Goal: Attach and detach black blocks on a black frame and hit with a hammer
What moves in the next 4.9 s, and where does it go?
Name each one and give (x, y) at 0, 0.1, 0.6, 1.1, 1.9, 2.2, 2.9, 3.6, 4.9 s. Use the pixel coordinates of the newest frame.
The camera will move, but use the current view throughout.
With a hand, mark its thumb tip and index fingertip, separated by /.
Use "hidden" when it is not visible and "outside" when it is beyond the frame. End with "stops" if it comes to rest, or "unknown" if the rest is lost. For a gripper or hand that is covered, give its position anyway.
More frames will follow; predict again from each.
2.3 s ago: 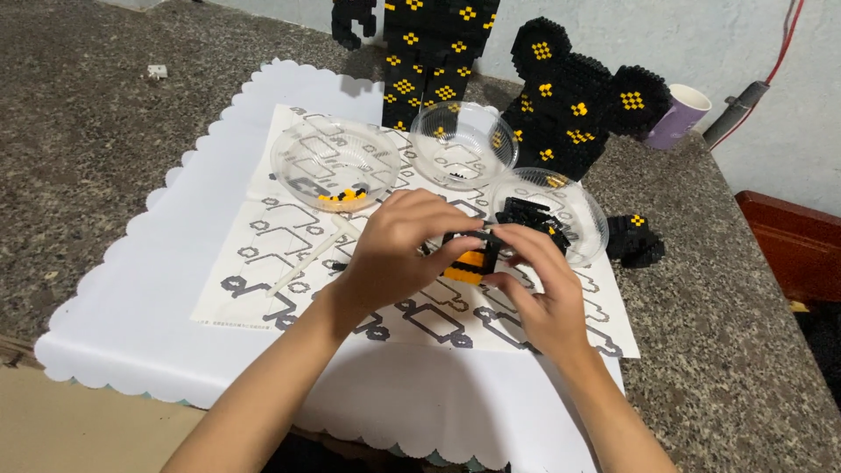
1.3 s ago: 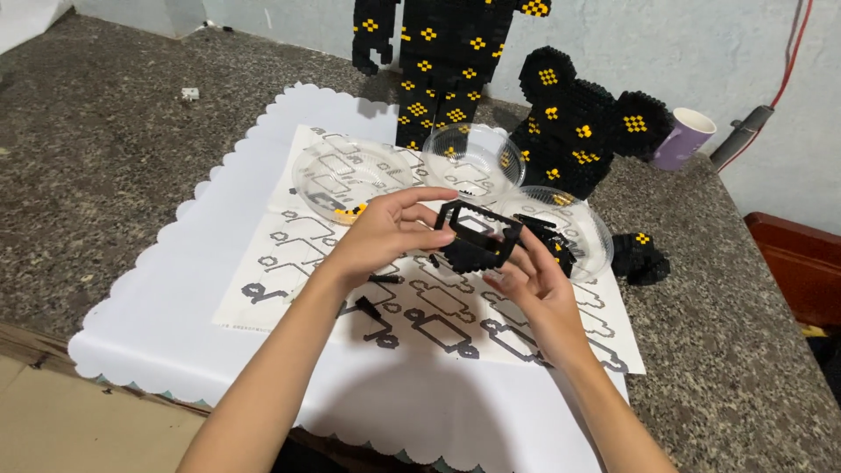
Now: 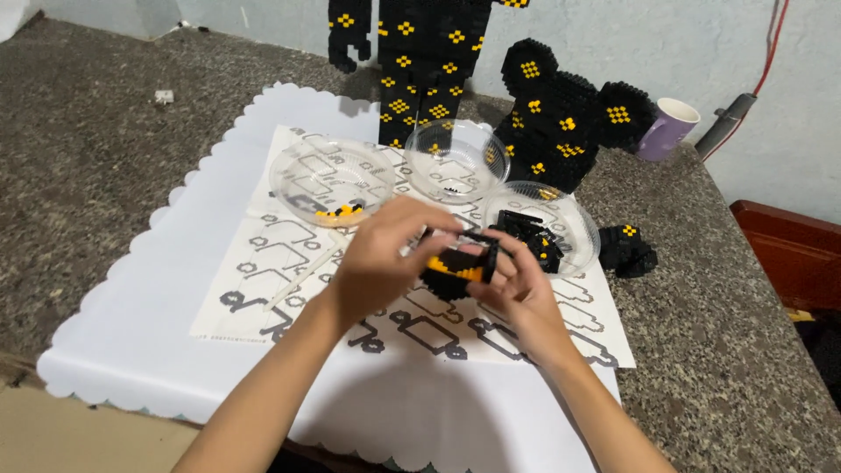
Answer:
left hand: (451, 236)/(456, 232) (463, 259)/(467, 261) (463, 293)/(468, 281) (465, 294)/(468, 278) (460, 291)/(453, 290) (458, 290)/(452, 289) (459, 292)/(451, 289) (453, 287)/(454, 283) (460, 286)/(454, 297)
right hand: (467, 289)/(479, 233) (462, 300)/(475, 239) (457, 306)/(468, 241) (461, 300)/(471, 237) (461, 305)/(470, 246) (462, 305)/(471, 249) (458, 304)/(465, 247) stops

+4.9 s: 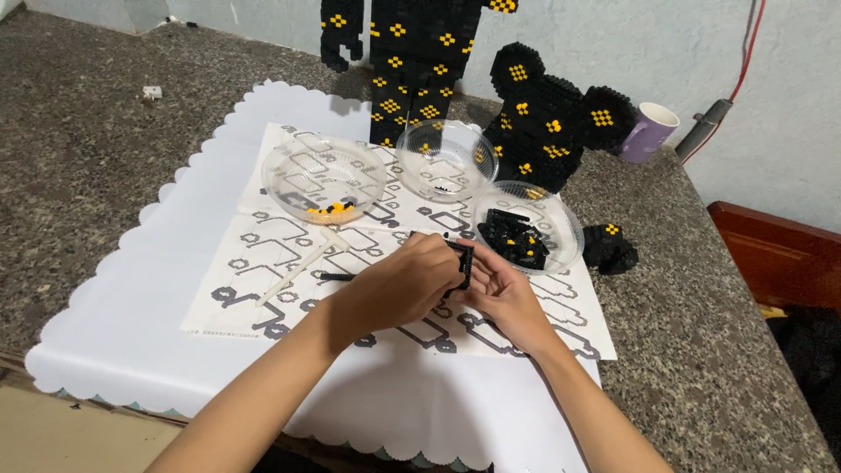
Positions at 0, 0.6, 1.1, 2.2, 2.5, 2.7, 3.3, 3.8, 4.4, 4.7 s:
black and yellow block frame assembly: (453, 265) (437, 265) (439, 268) (431, 267) (430, 266) (428, 265) (438, 265) (437, 261) (440, 259) (447, 269)
small white plastic hammer: (301, 267) (330, 254) (416, 273) (457, 284) (461, 283) (461, 285) (446, 262) (444, 256) (451, 252) (441, 240)
left hand: (453, 282)/(448, 293) (326, 265)/(317, 251) (395, 288)/(407, 275) (435, 291)/(449, 276) (432, 305)/(445, 284) (434, 301)/(447, 282) (446, 270)/(432, 262) (456, 280)/(446, 267) (459, 274)/(450, 259) (451, 258)/(443, 248)
right hand: (453, 301)/(458, 243) (453, 299)/(461, 241) (449, 303)/(457, 244) (447, 302)/(457, 245) (445, 301)/(455, 245) (445, 301)/(453, 245) (448, 302)/(458, 246) (446, 299)/(458, 243) (448, 295)/(463, 240) (453, 288)/(475, 239)

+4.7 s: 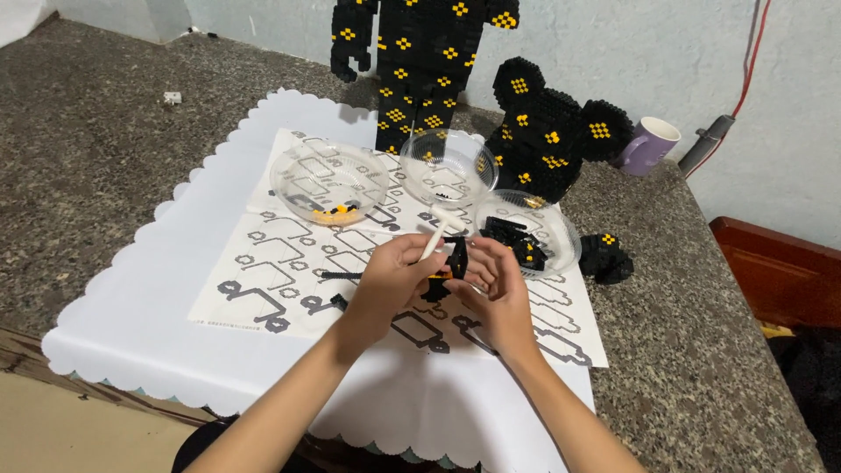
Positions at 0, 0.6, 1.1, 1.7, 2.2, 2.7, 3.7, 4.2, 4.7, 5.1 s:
black and yellow block frame assembly: (444, 267) (435, 272) (438, 280) (454, 283) (451, 285) (440, 276) (441, 291) (447, 289) stops
small white plastic hammer: (436, 236) (359, 227) (326, 268) stops
left hand: (448, 256)/(442, 247) (349, 242)/(353, 226) (434, 264)/(432, 256) (456, 260)/(440, 273) (453, 257)/(446, 266) (445, 260)/(443, 262) (450, 270)/(458, 262) (450, 271)/(461, 259) (447, 275)/(462, 260) (444, 269)/(458, 256)
right hand: (449, 286)/(472, 240) (469, 265)/(457, 270) (458, 271)/(444, 273) (469, 266)/(452, 279) (472, 266)/(456, 279) (469, 271)/(463, 253) (471, 274)/(459, 257) (460, 276)/(460, 257) stops

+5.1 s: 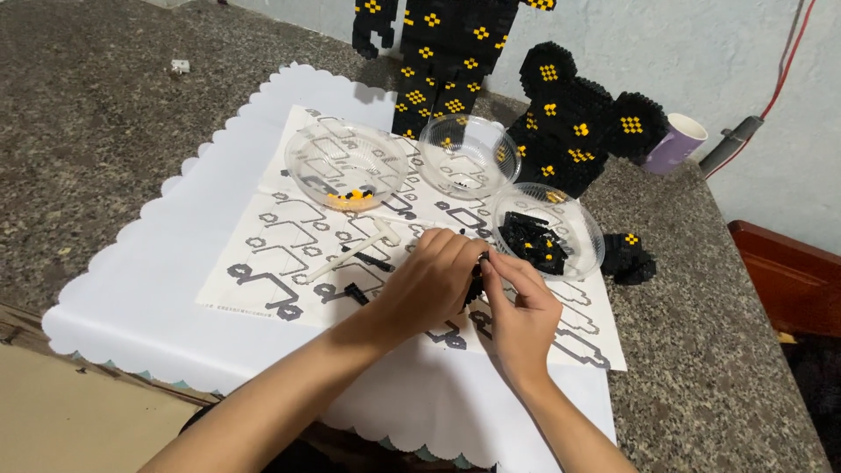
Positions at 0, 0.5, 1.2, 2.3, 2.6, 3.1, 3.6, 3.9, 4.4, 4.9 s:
black and yellow block frame assembly: (474, 280) (469, 263) (462, 267) (482, 282) (482, 281) (479, 281) (479, 283) (509, 254) (513, 249) (517, 250)
left hand: (468, 261)/(484, 248) (407, 226)/(413, 219) (464, 238)/(471, 231) (467, 245)/(478, 242) (462, 252)/(478, 241) (461, 255)/(476, 244) (465, 260)/(477, 247) (469, 268)/(481, 251) (470, 275)/(478, 261) (468, 270)/(480, 264)
right hand: (484, 266)/(489, 252) (505, 259)/(513, 230) (473, 284)/(507, 233) (455, 303)/(494, 251) (459, 299)/(492, 248) (467, 291)/(485, 252) (467, 289)/(485, 256) (488, 279)/(496, 259) (491, 279)/(499, 269) (499, 279)/(496, 273)

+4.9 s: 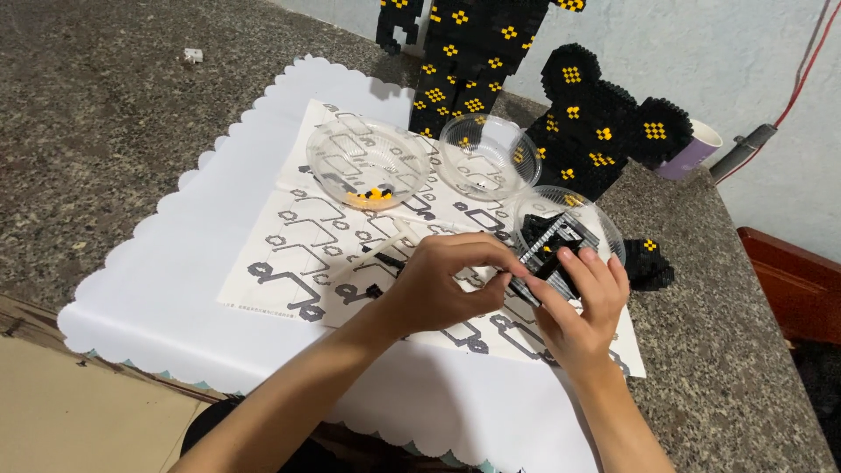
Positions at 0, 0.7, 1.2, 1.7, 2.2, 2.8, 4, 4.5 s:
black and yellow block frame assembly: (556, 259) (565, 254) (527, 284) (522, 269) (549, 265) (547, 271) (551, 281) (551, 281)
left hand: (510, 279)/(524, 274) (512, 275)/(531, 268) (512, 260)/(522, 221) (516, 259)/(531, 236) (518, 271)/(536, 263) (510, 277)/(518, 275) (519, 285)/(528, 275) (514, 293)/(524, 286)
right hand: (530, 287)/(530, 281) (532, 277)/(541, 273) (502, 298)/(508, 306) (568, 294)/(582, 236) (515, 294)/(573, 236) (520, 300)/(577, 245) (527, 290)/(544, 286) (527, 294)/(530, 291)

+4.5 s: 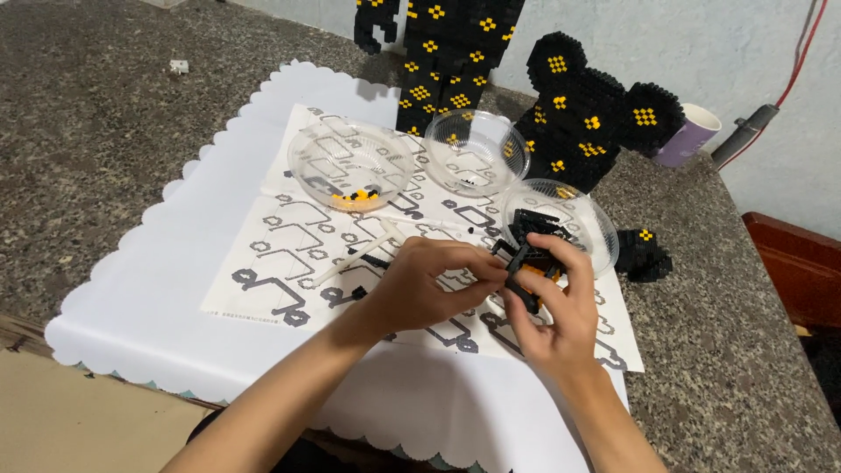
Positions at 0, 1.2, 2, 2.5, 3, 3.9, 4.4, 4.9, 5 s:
black and yellow block frame assembly: (531, 272) (514, 275) (513, 263) (523, 262) (485, 283) (493, 279) (549, 259) (517, 267) (521, 269)
thin black block strip section: hidden hidden hidden (491, 246) (453, 282) (447, 279) (470, 233) (461, 268) (461, 268)
left hand: (493, 285)/(502, 278) (497, 282)/(516, 269) (490, 268)/(504, 258) (457, 242)/(480, 195) (474, 236)/(480, 229) (471, 234)/(476, 222) (439, 203)/(425, 194) (492, 253)/(488, 216) (503, 293)/(517, 258)
right hand: (509, 286)/(512, 283) (510, 282)/(507, 277) (500, 282)/(515, 273) (502, 293)/(531, 285) (466, 330)/(480, 307) (468, 323)/(482, 302) (554, 274)/(582, 263) (503, 285)/(559, 254) (503, 285)/(556, 254)

